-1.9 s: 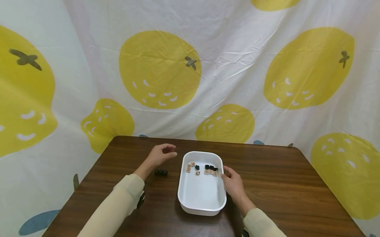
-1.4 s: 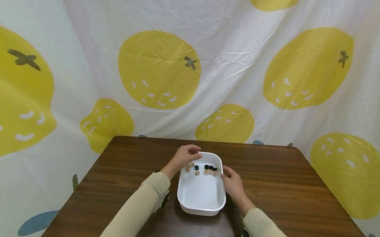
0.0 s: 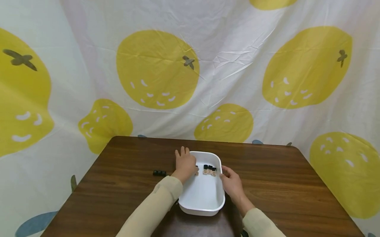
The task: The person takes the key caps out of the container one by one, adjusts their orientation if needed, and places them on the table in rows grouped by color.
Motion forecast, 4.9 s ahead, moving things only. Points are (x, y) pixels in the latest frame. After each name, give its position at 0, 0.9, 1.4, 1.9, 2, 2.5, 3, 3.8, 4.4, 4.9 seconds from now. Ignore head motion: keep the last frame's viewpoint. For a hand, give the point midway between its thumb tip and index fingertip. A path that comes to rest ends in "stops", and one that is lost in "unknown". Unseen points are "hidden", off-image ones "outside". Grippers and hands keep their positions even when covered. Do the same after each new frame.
black key cap: (197, 167) (197, 167) (198, 167) (200, 160) (200, 159) (194, 154) (187, 153) (155, 158) (150, 169) (151, 172)
left hand: (198, 164) (198, 163) (199, 164) (203, 158) (203, 157) (202, 153) (191, 151) (160, 156) (154, 167) (155, 169)

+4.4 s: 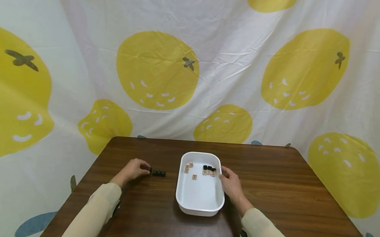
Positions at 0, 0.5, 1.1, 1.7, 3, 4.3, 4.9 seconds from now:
left hand: (154, 167) (155, 169) (164, 154) (204, 151) (204, 165) (204, 166) (206, 163)

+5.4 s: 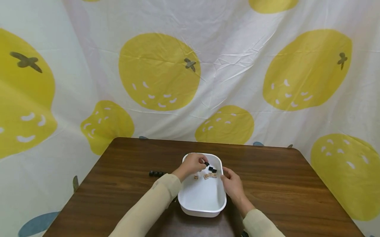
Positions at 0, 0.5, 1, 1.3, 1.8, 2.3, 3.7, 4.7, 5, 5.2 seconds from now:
black key cap: (207, 163) (205, 161) (201, 159) (189, 155) (156, 155) (144, 169) (148, 173) stops
left hand: (207, 162) (207, 160) (203, 158) (193, 154) (161, 153) (149, 167) (171, 152) (210, 160) (210, 163) (211, 165)

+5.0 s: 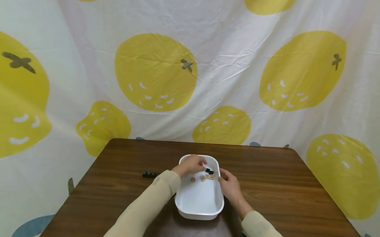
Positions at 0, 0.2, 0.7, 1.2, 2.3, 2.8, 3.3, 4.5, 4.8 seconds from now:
black key cap: (207, 170) (207, 170) (207, 173) (207, 172) (209, 173) (206, 172) (204, 166) (182, 153) (169, 153)
left hand: (207, 164) (209, 166) (206, 168) (207, 170) (210, 171) (207, 171) (205, 165) (187, 152) (174, 152)

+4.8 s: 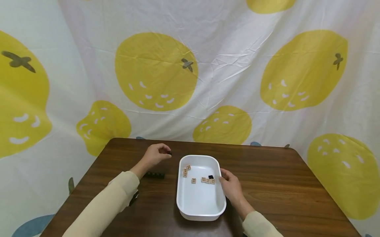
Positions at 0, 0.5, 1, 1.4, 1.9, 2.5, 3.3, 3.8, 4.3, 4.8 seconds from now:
black key cap: (169, 153) (140, 161) (137, 172) (141, 173) stops
black key cap: (211, 177) (211, 177) (211, 177) (211, 177) (211, 177) (211, 177) (211, 177) (211, 177) (209, 171) (204, 166)
left hand: (174, 151) (147, 160) (144, 171) (147, 172) (159, 155) (206, 161) (211, 171) (212, 175) (210, 169) (206, 166)

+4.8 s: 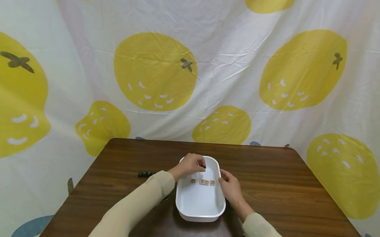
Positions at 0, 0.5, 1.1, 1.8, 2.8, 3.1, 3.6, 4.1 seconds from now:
black key cap: (204, 167) (188, 158) (157, 157) (134, 173) stops
left hand: (206, 166) (192, 157) (163, 156) (140, 171) (147, 160) (171, 156) (193, 170) (197, 175)

